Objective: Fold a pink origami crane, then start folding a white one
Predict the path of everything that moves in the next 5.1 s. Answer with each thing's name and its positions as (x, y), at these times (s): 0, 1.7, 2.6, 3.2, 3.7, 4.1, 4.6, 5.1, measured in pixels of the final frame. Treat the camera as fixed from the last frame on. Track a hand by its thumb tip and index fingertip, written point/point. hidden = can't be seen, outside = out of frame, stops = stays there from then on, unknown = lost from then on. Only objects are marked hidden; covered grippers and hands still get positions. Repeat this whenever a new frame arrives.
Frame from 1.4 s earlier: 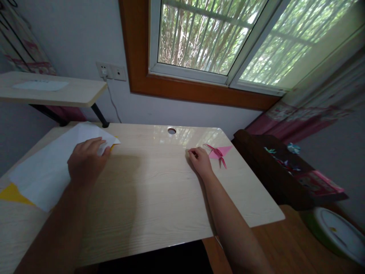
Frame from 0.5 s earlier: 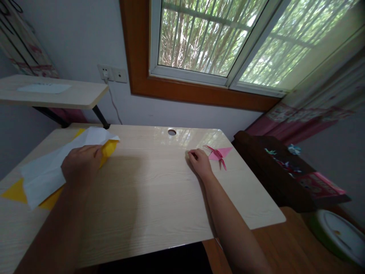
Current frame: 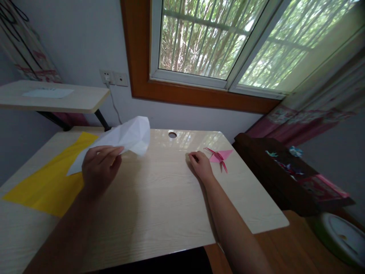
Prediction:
white creased paper sheet: (114, 142) (161, 163) (160, 164) (160, 165) (160, 165) (160, 161) (168, 144) (170, 140)
yellow paper sheet: (57, 178) (57, 178) (51, 183) (56, 181) stops
left hand: (120, 156)/(123, 148) (134, 161)/(136, 157) (118, 157)/(111, 151) (136, 163)/(140, 159) (136, 162)/(139, 162) (134, 162)/(137, 162) (132, 158)/(133, 155) (134, 159)/(133, 158)
right hand: (191, 156)/(189, 157) (182, 164)/(175, 161) (180, 165)/(174, 161) (180, 165)/(173, 163) (178, 168)/(173, 163) (178, 172)/(174, 164) (182, 160)/(179, 159) (184, 159)/(181, 157)

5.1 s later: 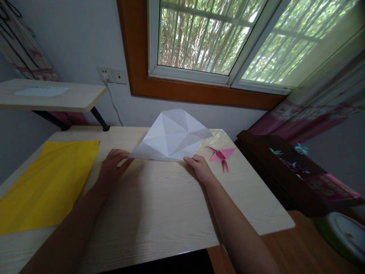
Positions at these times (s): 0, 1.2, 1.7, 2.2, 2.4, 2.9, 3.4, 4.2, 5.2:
white creased paper sheet: (170, 139) (164, 152) (160, 161) (158, 163) (156, 163) (154, 162) (154, 161) (153, 163) (168, 145)
left hand: (132, 159)/(132, 158) (143, 171)/(152, 162) (154, 179)/(160, 165) (152, 179)/(157, 165) (149, 174)/(151, 161) (133, 162)/(130, 150) (130, 155)/(129, 146) (133, 158)/(131, 145) (120, 150)/(131, 143)
right hand: (184, 158)/(181, 156) (180, 162)/(183, 153) (173, 170)/(174, 152) (174, 168)/(171, 160) (173, 169)/(172, 158) (173, 170)/(173, 156) (174, 169)/(173, 158) (169, 173)/(165, 161) (179, 149)/(178, 147)

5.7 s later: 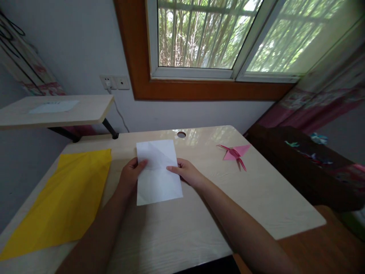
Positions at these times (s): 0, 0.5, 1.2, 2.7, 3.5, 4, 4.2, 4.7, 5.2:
white creased paper sheet: (158, 171) (162, 180) (162, 190) (172, 195) (173, 195) (171, 196) (171, 197) (168, 186) (171, 188)
left hand: (148, 161)/(148, 160) (154, 167)/(153, 162) (147, 161)/(146, 164) (154, 168)/(153, 163) (154, 168)/(153, 163) (153, 166)/(152, 163) (152, 166)/(152, 163) (146, 162)/(145, 159) (149, 164)/(148, 160)
right hand: (168, 169)/(166, 167) (171, 167)/(168, 168) (170, 168)/(167, 171) (180, 158)/(178, 153) (181, 157)/(180, 151) (183, 156)/(181, 150) (183, 156)/(181, 150) (174, 163)/(177, 150) (174, 164)/(176, 151)

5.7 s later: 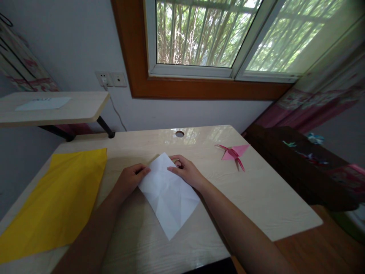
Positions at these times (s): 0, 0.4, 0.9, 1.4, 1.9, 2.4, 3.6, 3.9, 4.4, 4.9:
white creased paper sheet: (169, 194) (164, 185) (160, 180) (158, 175) (157, 170) (164, 164) (161, 209) (166, 201) (175, 183) (172, 180)
left hand: (150, 170)/(149, 173) (145, 165)/(145, 168) (140, 162)/(140, 164) (136, 160)/(137, 161) (132, 158)/(133, 160) (143, 163)/(143, 165) (155, 180)/(155, 183) (154, 178)/(153, 183) (149, 170)/(147, 176) (139, 159)/(139, 160)
right hand: (169, 169)/(169, 161) (170, 166)/(174, 169) (173, 164)/(175, 168) (179, 164)/(180, 168) (182, 162)/(183, 165) (188, 152)/(190, 154) (174, 164)/(174, 167) (178, 160)/(179, 163) (190, 152)/(190, 155) (189, 152)/(190, 155)

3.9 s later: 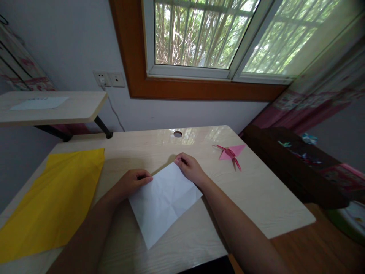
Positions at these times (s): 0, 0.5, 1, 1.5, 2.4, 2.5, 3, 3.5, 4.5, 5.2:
white creased paper sheet: (164, 201) (173, 183) (170, 180) (166, 189) (163, 199) (164, 197) (158, 185) (158, 184) (157, 183) (157, 181)
left hand: (152, 178)/(151, 183) (146, 170)/(145, 176) (137, 159)/(137, 160) (149, 172)/(148, 175) (152, 174)/(153, 176) (151, 172)/(151, 174) (142, 165)/(142, 166) (142, 165)/(142, 165) (140, 164)/(140, 164) (138, 163)/(139, 162)
right hand: (175, 160)/(176, 163) (188, 152)/(188, 155) (187, 152)/(187, 155) (181, 156)/(181, 158) (163, 175)/(164, 176) (166, 172)/(167, 175) (179, 162)/(179, 164) (181, 161)/(179, 162) (182, 164)/(179, 160) (180, 169)/(178, 158)

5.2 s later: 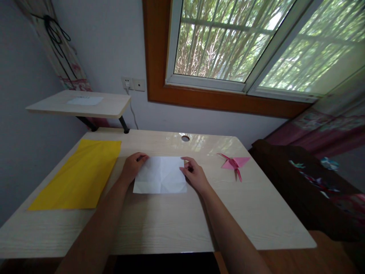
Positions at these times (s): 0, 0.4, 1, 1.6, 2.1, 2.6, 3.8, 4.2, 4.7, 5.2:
white creased paper sheet: (160, 175) (163, 174) (168, 160) (169, 156) (168, 153) (162, 169) (166, 173) (169, 173) (170, 179) (166, 179)
left hand: (147, 157)/(147, 157) (147, 157)/(146, 152) (154, 163)/(152, 152) (150, 157)/(148, 155) (148, 156)/(146, 155) (143, 152)/(145, 150) (151, 159)/(148, 149) (151, 159)/(152, 154) (154, 162)/(155, 159) (152, 161)/(154, 158)
right hand: (182, 168)/(182, 159) (184, 165)/(186, 155) (191, 160)/(195, 153) (192, 160)/(194, 155) (181, 168)/(180, 164) (184, 167)/(181, 168) unknown

